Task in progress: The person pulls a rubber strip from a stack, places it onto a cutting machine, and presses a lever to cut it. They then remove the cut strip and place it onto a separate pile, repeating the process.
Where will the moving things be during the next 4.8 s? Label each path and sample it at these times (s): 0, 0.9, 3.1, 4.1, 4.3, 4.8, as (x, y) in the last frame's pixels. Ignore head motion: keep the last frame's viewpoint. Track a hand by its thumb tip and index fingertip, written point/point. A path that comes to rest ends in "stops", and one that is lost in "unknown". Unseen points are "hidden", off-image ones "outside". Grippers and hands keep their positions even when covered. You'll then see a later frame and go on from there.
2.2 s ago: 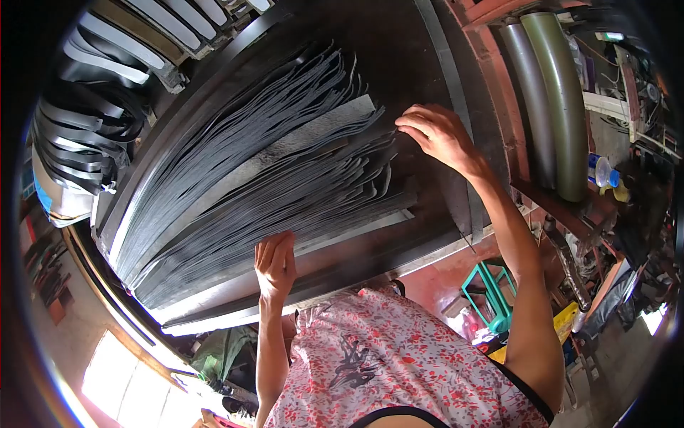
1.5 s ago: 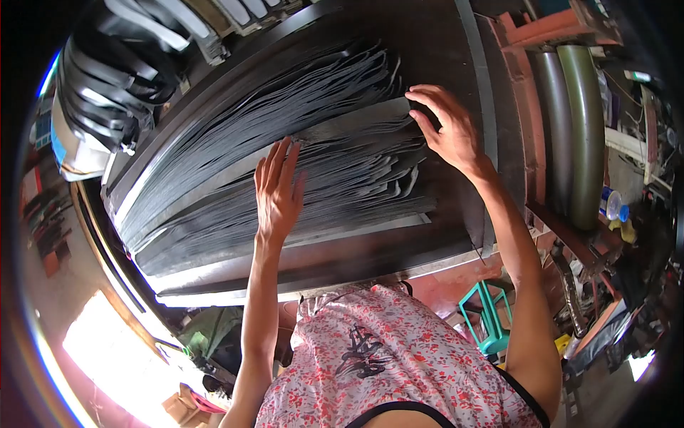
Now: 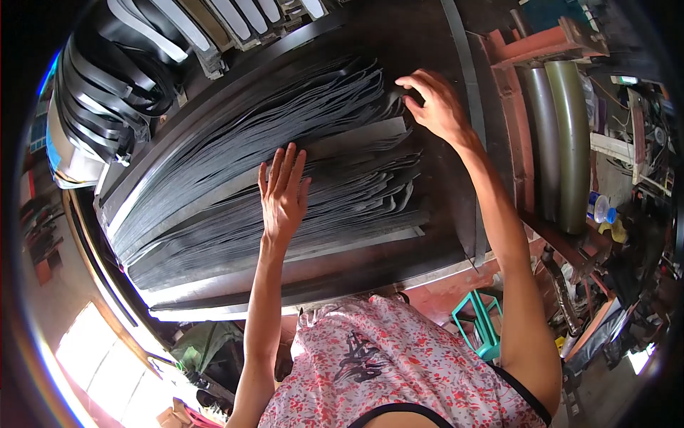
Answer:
long black rubber strip: (273, 150) (263, 155) hidden (196, 319) (199, 314) (199, 308)
right hand: (406, 97)/(402, 83) (417, 101)/(412, 94) unknown

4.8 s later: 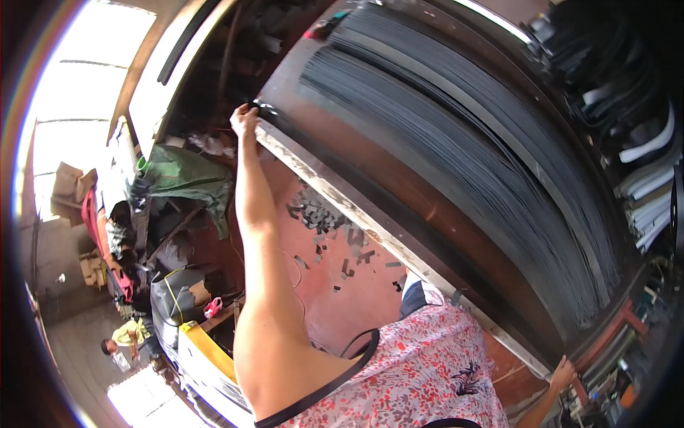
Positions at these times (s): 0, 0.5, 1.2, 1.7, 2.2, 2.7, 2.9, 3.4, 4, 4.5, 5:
long black rubber strip: (411, 219) (423, 231) (498, 303) (524, 333) (528, 321) (526, 325) stops
left hand: (256, 108)/(248, 104) (316, 157)/(329, 135) (439, 259)/(464, 245) (480, 298)/(504, 290) (473, 279)/(489, 268) (473, 283)/(489, 273) (469, 280)/(486, 272) (468, 283)/(484, 273) (467, 280)/(485, 273) (474, 285)/(493, 276) (491, 297)/(515, 289)
right hand: (566, 356)/(566, 364) (566, 352)/(565, 360) (562, 347)/(561, 354) (542, 359)/(555, 352) (543, 349)/(551, 342) (543, 355)/(552, 349) (547, 360)/(556, 353) (547, 364)/(553, 357) (547, 360)/(552, 354) (553, 361)/(561, 352) (572, 327)/(578, 323)

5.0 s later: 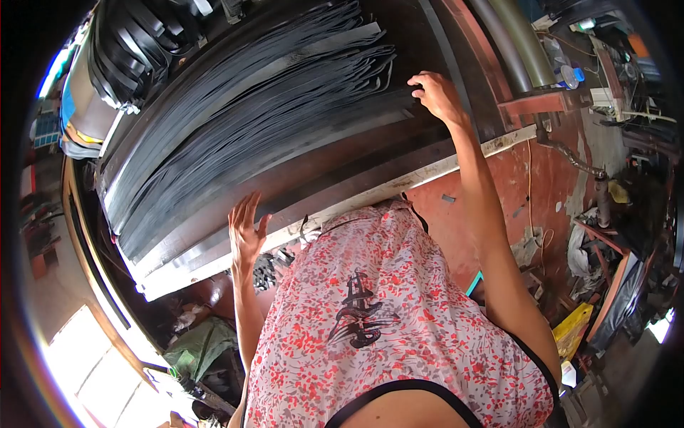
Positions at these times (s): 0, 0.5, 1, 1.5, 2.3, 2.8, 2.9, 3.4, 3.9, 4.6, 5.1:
long black rubber strip: hidden hidden hidden (250, 84) (249, 91) (246, 94) (246, 94) (256, 87) (253, 87) (217, 116) (205, 161)
left hand: (267, 216)/(257, 192) (276, 193)/(272, 172) (292, 165)/(292, 148) (292, 162)/(290, 147) (295, 149)/(293, 137) (307, 133)/(305, 121) (309, 132)/(307, 120) (326, 121)/(326, 111) (317, 125)/(317, 117) (339, 1)/outside unknown
right hand: (418, 90)/(413, 81) (413, 90)/(409, 83) (417, 83)/(412, 77) (387, 37)/(388, 24) (388, 43)/(394, 37) (391, 43)/(395, 39) (391, 43)/(395, 39) (395, 44)/(398, 40) (395, 42)/(398, 38) outside unknown

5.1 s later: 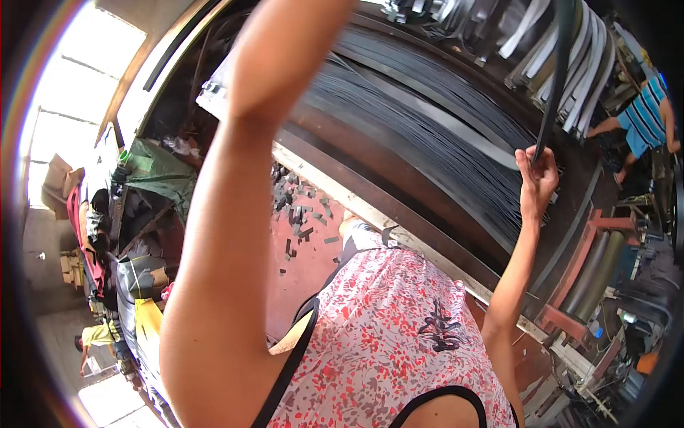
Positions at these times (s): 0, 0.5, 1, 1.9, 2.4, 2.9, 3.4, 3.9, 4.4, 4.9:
long black rubber strip: (436, 131) (394, 135) (353, 141) (338, 156) (343, 161) (360, 176) (412, 206) (434, 219) (487, 252) (485, 242)

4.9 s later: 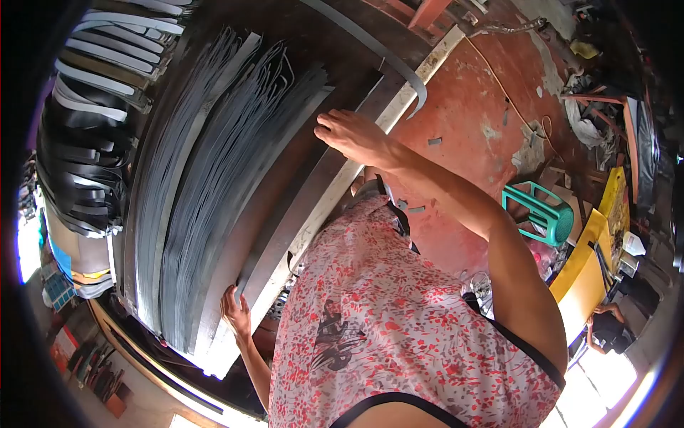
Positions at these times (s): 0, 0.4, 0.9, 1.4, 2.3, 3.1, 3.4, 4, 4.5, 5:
long black rubber strip: (291, 193) (284, 199) (287, 201) (289, 197) (267, 252) (252, 275) (246, 280) (253, 280) (260, 280) (270, 271)
left hand: (240, 295)/(233, 287) (237, 298)/(230, 292) (242, 296)/(234, 289) (245, 290)/(237, 283) (240, 306)/(230, 297) (219, 347)/(215, 343) (204, 365)/(200, 360) (211, 361)/(206, 357) (214, 359)/(208, 354) (226, 351)/(209, 337)
right hand: (330, 139)/(327, 132) (326, 149)/(324, 143) (333, 140)/(331, 134) (347, 125)/(339, 121) (343, 137)/(321, 131) (403, 69)/(387, 63) (424, 53)/(408, 48) (441, 53)/(425, 46) (450, 57)/(434, 50) (450, 59)/(434, 52)

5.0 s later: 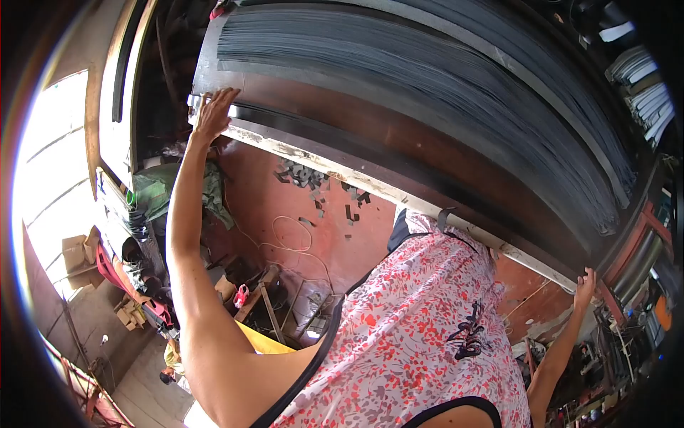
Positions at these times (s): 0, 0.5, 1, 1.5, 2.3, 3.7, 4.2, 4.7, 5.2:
long black rubber strip: (401, 166) (413, 160) (443, 166) (458, 170) (438, 162) stops
long black rubber strip: hidden hidden hidden hidden (534, 83) (578, 127) hidden (536, 120) (350, 130)
left hand: (226, 117)/(236, 88) (245, 109)/(256, 93) (360, 148)/(377, 117) (393, 154)/(406, 137) (407, 156)/(413, 130) (628, 215)/(636, 203) unknown
right hand: (581, 280)/(586, 268) (580, 270)/(584, 258) (565, 261)/(580, 239) (511, 215)/(521, 202) (598, 162)/(601, 158) (641, 232)/(644, 230) (634, 227)/(617, 209) unknown

